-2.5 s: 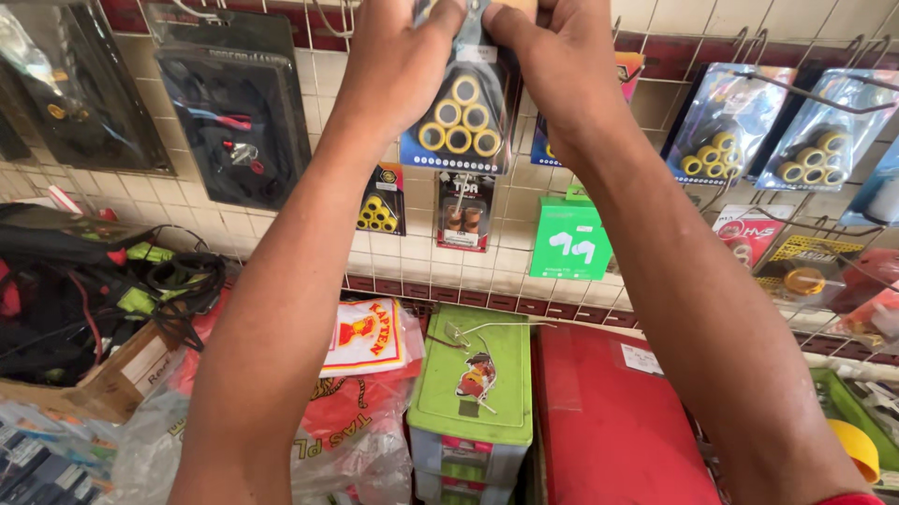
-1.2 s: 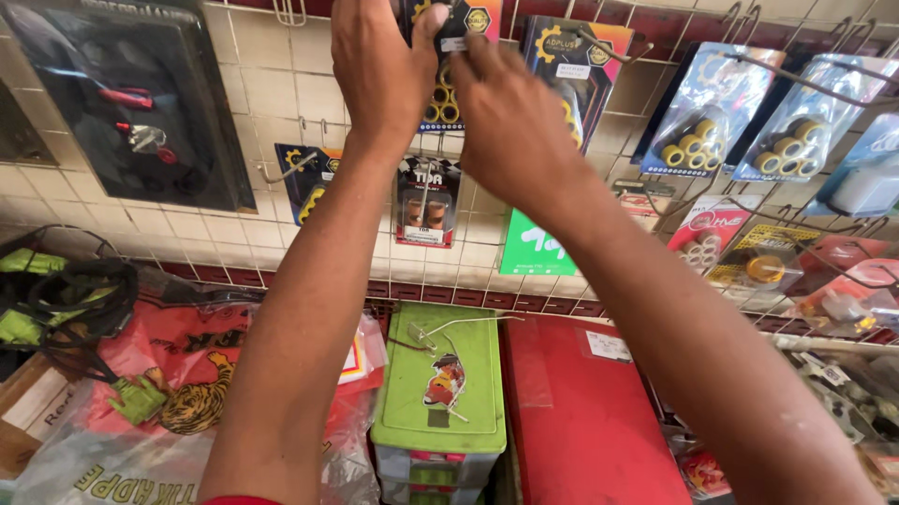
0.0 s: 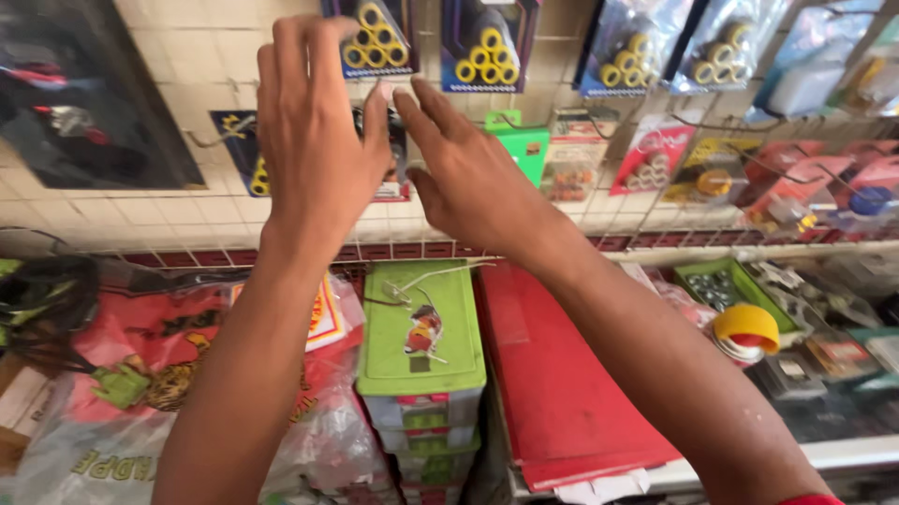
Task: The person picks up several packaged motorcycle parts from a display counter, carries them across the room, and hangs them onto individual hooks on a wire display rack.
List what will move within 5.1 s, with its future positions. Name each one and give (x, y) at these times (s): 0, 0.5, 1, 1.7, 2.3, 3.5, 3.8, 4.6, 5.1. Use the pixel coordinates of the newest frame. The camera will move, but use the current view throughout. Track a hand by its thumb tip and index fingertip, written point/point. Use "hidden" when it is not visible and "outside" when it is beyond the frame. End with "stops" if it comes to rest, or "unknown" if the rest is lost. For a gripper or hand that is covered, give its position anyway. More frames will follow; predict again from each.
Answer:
left hand: (381, 90)/(347, 35) (666, 333)/(685, 279) outside outside outside outside outside outside outside
right hand: (416, 179)/(404, 88) (675, 358)/(701, 288) outside outside outside outside outside outside outside

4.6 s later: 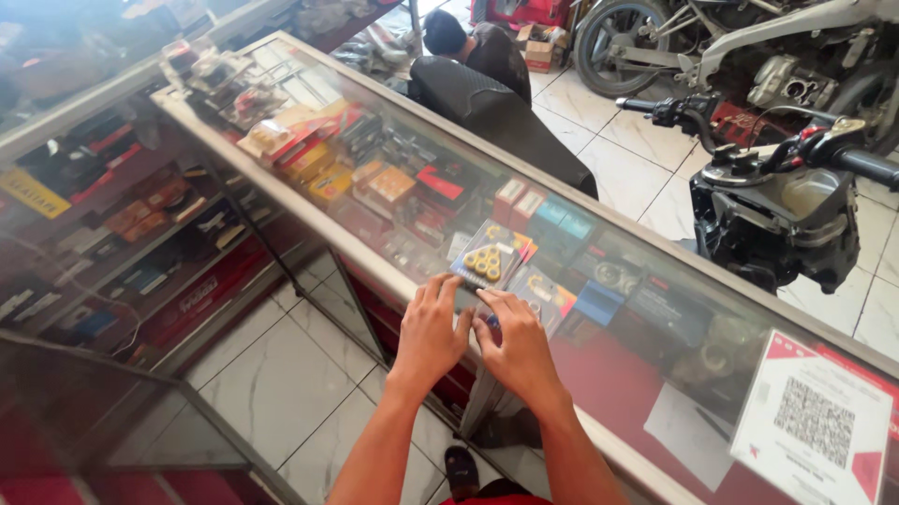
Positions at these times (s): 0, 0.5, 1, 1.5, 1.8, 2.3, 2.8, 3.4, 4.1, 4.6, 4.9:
blister pack of yellow roller weights: (487, 260) (496, 254) (484, 241) (460, 270) (456, 294) (519, 354) outside outside outside outside outside
left hand: (470, 311)/(458, 277) (498, 262)/(456, 225) (483, 247)/(463, 223) (450, 282)/(445, 258) (445, 301)/(444, 278) (503, 342)/(507, 344) outside outside outside unknown
right hand: (478, 322)/(480, 290) (479, 310)/(510, 271) (474, 291)/(499, 257) (465, 275)/(498, 229) (458, 291)/(482, 255) (534, 334)/(553, 325) outside outside outside unknown

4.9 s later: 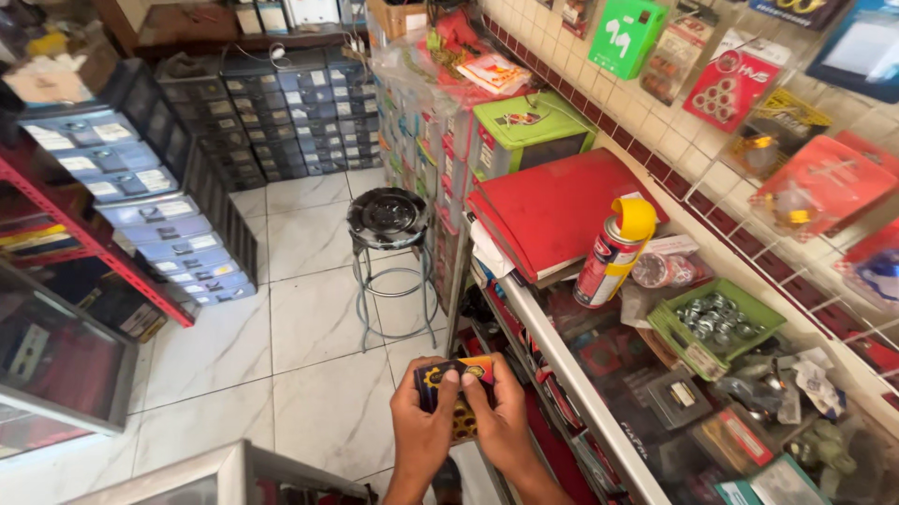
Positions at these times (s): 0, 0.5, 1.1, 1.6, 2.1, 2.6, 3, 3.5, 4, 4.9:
blister pack of yellow roller weights: (457, 396) (450, 262) (432, 200) (406, 140) (410, 68) outside outside outside outside outside
left hand: (453, 371)/(450, 369) (447, 254)/(443, 255) (431, 199)/(430, 202) (416, 149)/(416, 156) (433, 85)/(435, 94) outside outside outside outside outside
right hand: (467, 374)/(465, 366) (458, 261)/(456, 259) (440, 205)/(440, 206) (424, 149)/(425, 151) (441, 92)/(446, 92) outside outside outside outside outside

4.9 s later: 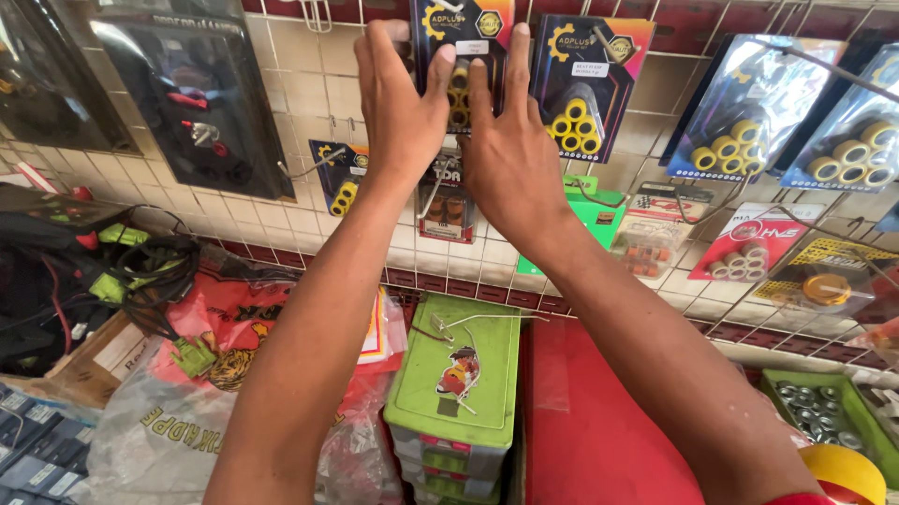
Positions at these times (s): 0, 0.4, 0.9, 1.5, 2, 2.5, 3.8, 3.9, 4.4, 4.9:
blister pack of yellow roller weights: (464, 59) (461, 62) (453, 95) (428, 150) (428, 150) hidden hidden hidden hidden hidden
left hand: (451, 47)/(405, 28) (456, 62)/(413, 41) (452, 92)/(405, 54) (443, 174)/(412, 117) (368, 459)/(358, 429) outside outside outside unknown
right hand: (483, 138)/(485, 61) (465, 125)/(487, 71) (459, 143)/(490, 85) (467, 212)/(486, 155) (396, 463)/(399, 407) outside outside outside unknown

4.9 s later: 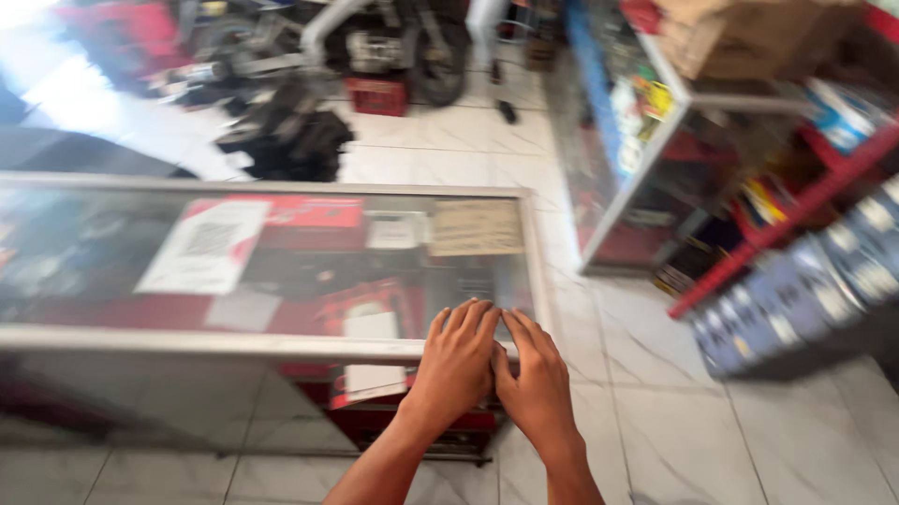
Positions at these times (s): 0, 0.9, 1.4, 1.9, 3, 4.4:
left hand: (487, 347)/(495, 309) (89, 413)/(76, 372) outside outside outside outside
right hand: (498, 345)/(507, 311) (100, 410)/(96, 366) outside outside outside outside

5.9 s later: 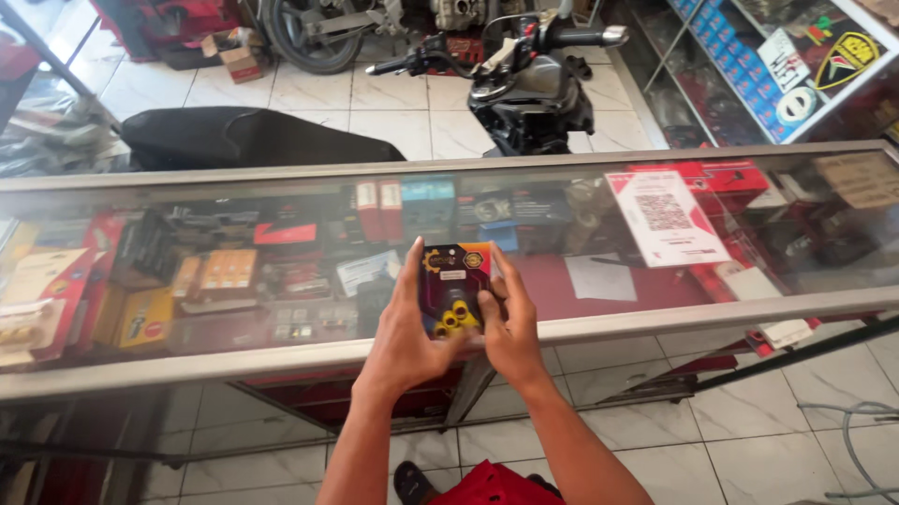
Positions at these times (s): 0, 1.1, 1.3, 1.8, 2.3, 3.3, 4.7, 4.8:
blister pack of loose yellow roller weights: (457, 290) (766, 349) (818, 357) (874, 362) (820, 331) (741, 304) outside outside
left hand: (468, 330)/(412, 241) (735, 404)/(721, 280) (770, 413)/(745, 333) (777, 377)/(770, 371) (739, 344)/(728, 337) (679, 331)/(682, 325) outside outside
right hand: (482, 295)/(494, 245) (752, 334)/(745, 322) (818, 351)/(815, 337) (879, 373)/(882, 370) (834, 345)/(839, 341) (785, 304)/(792, 283) outside outside

